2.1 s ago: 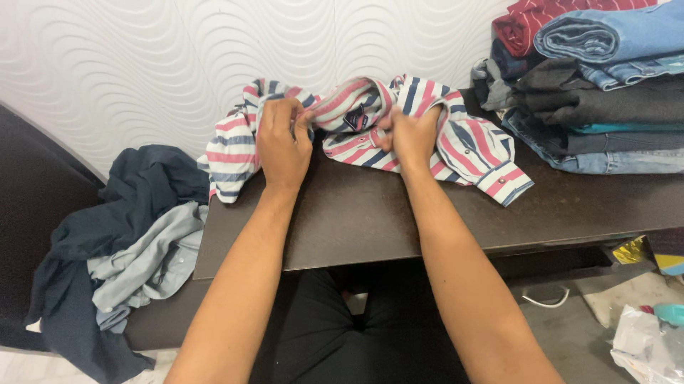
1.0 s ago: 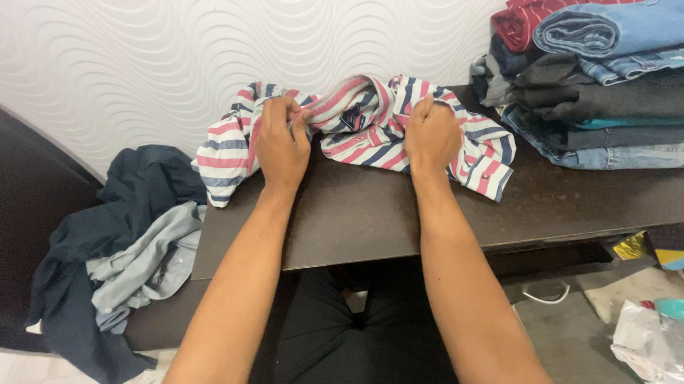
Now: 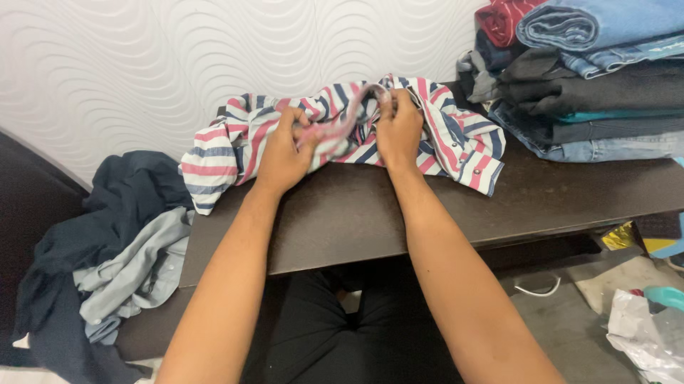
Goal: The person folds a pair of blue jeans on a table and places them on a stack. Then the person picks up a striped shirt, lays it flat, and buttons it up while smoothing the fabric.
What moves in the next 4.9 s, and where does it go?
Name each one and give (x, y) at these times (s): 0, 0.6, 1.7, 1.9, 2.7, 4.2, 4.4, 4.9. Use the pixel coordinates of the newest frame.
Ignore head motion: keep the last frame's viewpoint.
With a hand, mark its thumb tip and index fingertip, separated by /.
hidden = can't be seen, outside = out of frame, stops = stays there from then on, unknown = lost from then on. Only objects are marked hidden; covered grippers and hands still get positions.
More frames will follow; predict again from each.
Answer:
pink, navy and white striped shirt: (347, 137) (349, 132) (351, 160) (349, 149) (356, 166) (349, 161) stops
left hand: (321, 133)/(304, 128) (279, 135)/(264, 130) (302, 114)/(308, 94) (277, 112)/(285, 74) (329, 147)/(344, 141) (294, 103)/(270, 91) (293, 100)/(264, 91) (319, 132)/(291, 102)
right hand: (386, 99)/(388, 102) (455, 74)/(452, 76) (407, 97)/(421, 79) (418, 103)/(420, 64) (375, 129)/(371, 101) (376, 112)/(398, 68) (363, 129)/(379, 86) (385, 124)/(403, 78)

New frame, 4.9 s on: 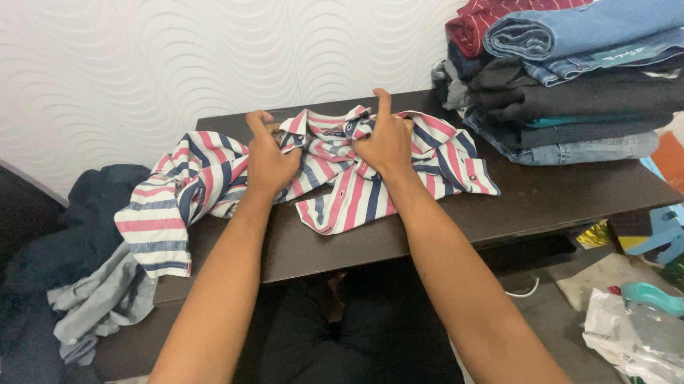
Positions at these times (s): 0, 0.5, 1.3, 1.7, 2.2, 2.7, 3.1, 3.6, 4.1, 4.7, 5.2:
left hand: (296, 144)/(267, 115) (319, 153)/(292, 145) (310, 159)/(303, 154) (318, 140)/(308, 137) (319, 143)/(316, 137) (319, 148)/(317, 134) (320, 143)/(311, 139) (319, 139)/(305, 144) (317, 138)/(302, 145) stops
right hand: (360, 134)/(376, 90) (334, 131)/(339, 128) (334, 138)/(330, 128) (339, 137)/(328, 130) (337, 139)/(329, 133) (332, 139)/(329, 129) stops

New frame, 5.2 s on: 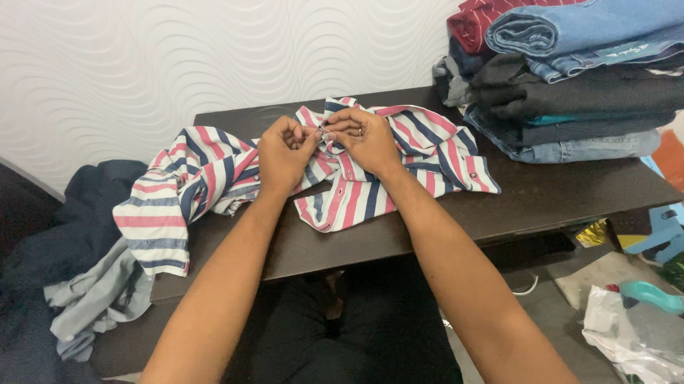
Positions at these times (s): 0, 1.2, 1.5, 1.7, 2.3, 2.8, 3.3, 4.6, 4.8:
right hand: (330, 134)/(330, 122) (330, 134)/(328, 122) (328, 135)/(327, 123) (329, 134)/(328, 123) (329, 136)/(323, 128) (325, 139)/(321, 122) (329, 135)/(323, 120) (318, 142)/(323, 122) (321, 139)/(325, 124)

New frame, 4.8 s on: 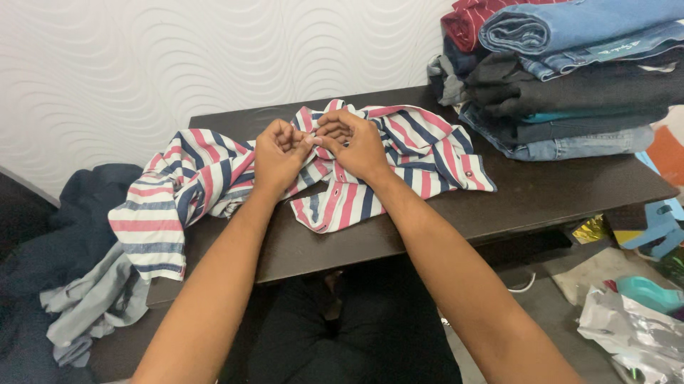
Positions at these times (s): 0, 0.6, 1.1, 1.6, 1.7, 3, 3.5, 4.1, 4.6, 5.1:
left hand: (309, 137)/(293, 140) (308, 134)/(295, 135) (307, 133)/(289, 135) (308, 136)/(286, 138) (308, 138)/(287, 139) (308, 142)/(290, 144) (305, 143)/(284, 146) (306, 142)/(298, 141) (308, 140)/(295, 141) (325, 143)/(303, 142)
right hand: (316, 140)/(319, 124) (313, 141)/(322, 140) (314, 139)/(317, 140) (314, 146)/(319, 139) (314, 148)/(319, 139) (315, 154)/(317, 144) (315, 144)/(315, 139) (313, 147)/(317, 141) (316, 144)/(317, 136) (339, 120)/(340, 114)

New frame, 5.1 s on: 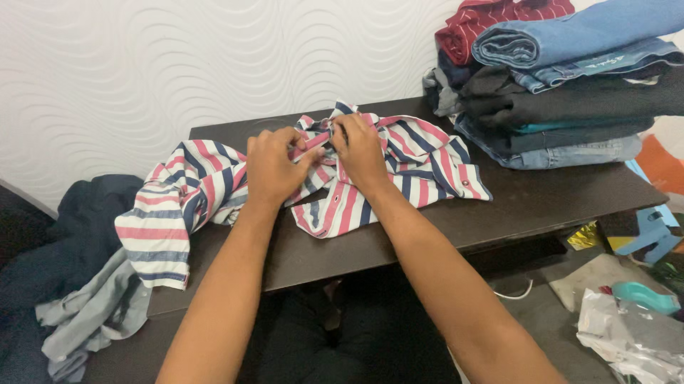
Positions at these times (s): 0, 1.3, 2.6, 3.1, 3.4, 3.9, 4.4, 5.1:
left hand: (322, 150)/(300, 149) (317, 156)/(312, 150) (312, 149)/(307, 142) (308, 147)/(303, 141) (307, 148)/(305, 143) (315, 154)/(311, 148) stops
right hand: (336, 127)/(336, 121) (336, 153)/(346, 139) (316, 144)/(324, 123) (318, 162)/(319, 136) (323, 148)/(321, 130) (331, 140)/(327, 117) (322, 148)/(319, 124) (325, 152)/(319, 127)

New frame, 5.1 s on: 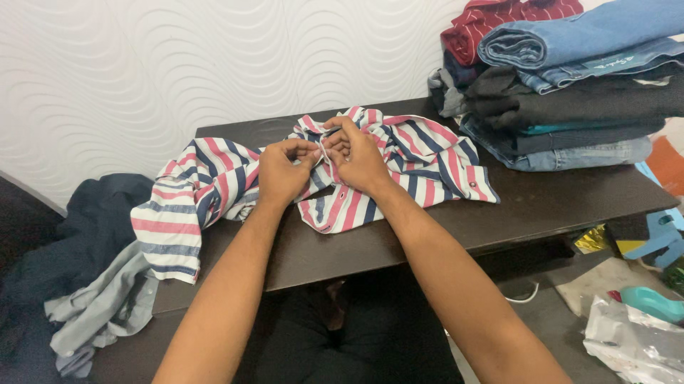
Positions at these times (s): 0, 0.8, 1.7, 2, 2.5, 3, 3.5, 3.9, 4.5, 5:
pink, navy and white striped shirt: (327, 173) (327, 172) (327, 173) (327, 172) (328, 173) (328, 173) (327, 173) (324, 169) (322, 155) (324, 156)
left hand: (318, 152)/(315, 148) (323, 151)/(309, 143) (325, 151)/(310, 143) (320, 153)/(308, 144) (314, 149)/(300, 151) (317, 148)/(300, 155) (321, 148)/(310, 146) (298, 147)/(292, 140) (298, 161)/(284, 149) (299, 142)/(293, 139)
right hand: (330, 154)/(325, 129) (325, 159)/(320, 131) (327, 161)/(319, 130) (323, 162)/(321, 130) (317, 155)/(325, 128) (322, 152)/(324, 131) (334, 146)/(329, 140) (340, 155)/(332, 139) (325, 159)/(339, 129) (341, 141)/(345, 136)

